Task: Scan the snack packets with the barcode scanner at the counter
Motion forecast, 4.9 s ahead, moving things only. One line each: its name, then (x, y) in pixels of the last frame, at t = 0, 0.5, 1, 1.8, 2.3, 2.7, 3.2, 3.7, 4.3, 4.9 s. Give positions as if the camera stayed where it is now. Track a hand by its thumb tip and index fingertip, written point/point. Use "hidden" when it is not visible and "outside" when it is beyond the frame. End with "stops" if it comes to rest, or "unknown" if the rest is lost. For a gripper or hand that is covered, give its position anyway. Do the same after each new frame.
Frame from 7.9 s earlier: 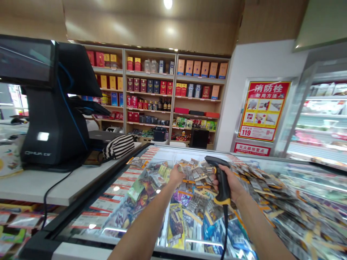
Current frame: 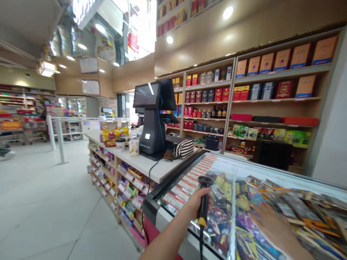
black and yellow barcode scanner: (204, 199) (178, 147) (207, 179) (219, 190) (219, 191) (221, 194) (215, 193) (219, 172) (233, 189) (232, 190)
pile of orange-edged snack packets: (298, 213) outside outside outside outside outside outside stops
clear snack packet with orange edge: hidden hidden hidden hidden (310, 234) (310, 234) (290, 231) (287, 210) (284, 190) (286, 190)
left hand: (211, 187)/(213, 194) (185, 139)/(189, 142) (211, 170)/(215, 174) (222, 182)/(227, 186) (222, 182)/(229, 184) (225, 187)/(232, 187) (219, 185)/(224, 190) (223, 168)/(227, 168) (241, 185)/(245, 189) (241, 187)/(241, 193)
right hand: (251, 216)/(249, 207) (272, 212)/(267, 214) (252, 194)/(251, 186) (263, 190)/(264, 191) outside (343, 237)/(329, 240) (284, 232)/(290, 228) unknown

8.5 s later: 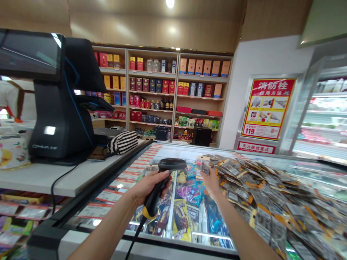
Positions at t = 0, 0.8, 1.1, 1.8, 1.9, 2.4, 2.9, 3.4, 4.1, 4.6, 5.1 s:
black and yellow barcode scanner: (159, 185) (164, 183) (165, 182) (143, 176) (135, 176) (145, 150) (166, 164) (159, 166) (155, 165) (157, 165) (160, 169)
clear snack packet with orange edge: (203, 167) (204, 165) (204, 166) (195, 169) (188, 172) hidden hidden hidden hidden hidden hidden
clear snack packet with orange edge: hidden hidden hidden hidden hidden hidden (201, 173) (195, 178) (192, 178) (201, 163) (203, 162)
left hand: (169, 172)/(170, 180) (172, 169)/(174, 176) (173, 168)/(176, 176) (153, 163)/(154, 169) (146, 162)/(147, 168) (149, 140)/(151, 146) (170, 155)/(173, 160) (165, 156)/(170, 160) (162, 155)/(162, 161) (164, 156)/(165, 162) (168, 160)/(167, 166)
right hand: (201, 171)/(202, 166) (202, 170)/(203, 167) (202, 171)/(203, 166) (194, 173)/(196, 167) (188, 174)/(190, 166) unknown

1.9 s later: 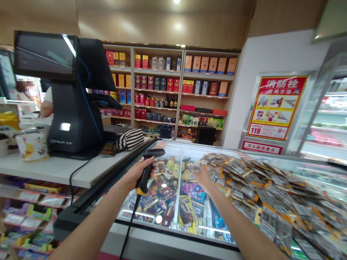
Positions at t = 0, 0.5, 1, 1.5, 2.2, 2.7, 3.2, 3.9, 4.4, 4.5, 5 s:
black and yellow barcode scanner: (146, 171) (154, 147) (173, 161) (167, 162) (163, 162) (165, 161) (168, 165) (153, 163) (125, 164) (126, 165) (151, 162)
clear snack packet with orange edge: hidden hidden (206, 171) (201, 175) (197, 175) (207, 161) (209, 160) (183, 161) (165, 162) (164, 162) hidden
left hand: (155, 159)/(156, 164) (157, 138)/(159, 143) (177, 152)/(180, 157) (173, 153)/(177, 158) (170, 153)/(169, 158) (172, 153)/(173, 159) (176, 157)/(175, 163) (163, 154)/(160, 158) (135, 153)/(134, 158) (136, 154)/(134, 158) (160, 153)/(159, 158)

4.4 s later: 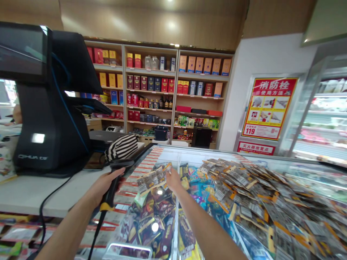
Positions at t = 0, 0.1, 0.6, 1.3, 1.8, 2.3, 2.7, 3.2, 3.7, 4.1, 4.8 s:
black and yellow barcode scanner: (113, 185) (114, 185) (146, 181) (155, 186) (169, 191) (173, 196) (177, 194) (169, 192) (132, 186) (121, 190) (166, 191)
clear snack packet with orange edge: hidden hidden (207, 170) (200, 175) (214, 173) (214, 173) (211, 174) (215, 178) (189, 181) (165, 174) hidden
left hand: (126, 169)/(125, 175) (127, 170)/(125, 175) (156, 168)/(154, 174) (166, 173)/(164, 180) (179, 176)/(179, 184) (185, 182)/(185, 189) (189, 183)/(188, 189) (181, 180)/(180, 185) (145, 171)/(143, 177) (134, 176)/(133, 181) (177, 177)/(176, 183)
right hand: (168, 173)/(167, 171) (164, 173)/(165, 171) (204, 173)/(203, 168) (201, 179)/(201, 175) (216, 175)/(218, 170) (217, 175)/(218, 169) (213, 174)/(213, 168) (217, 176)/(213, 167) (195, 178)/(193, 171) (161, 173)/(168, 169) (240, 176)/(245, 175)

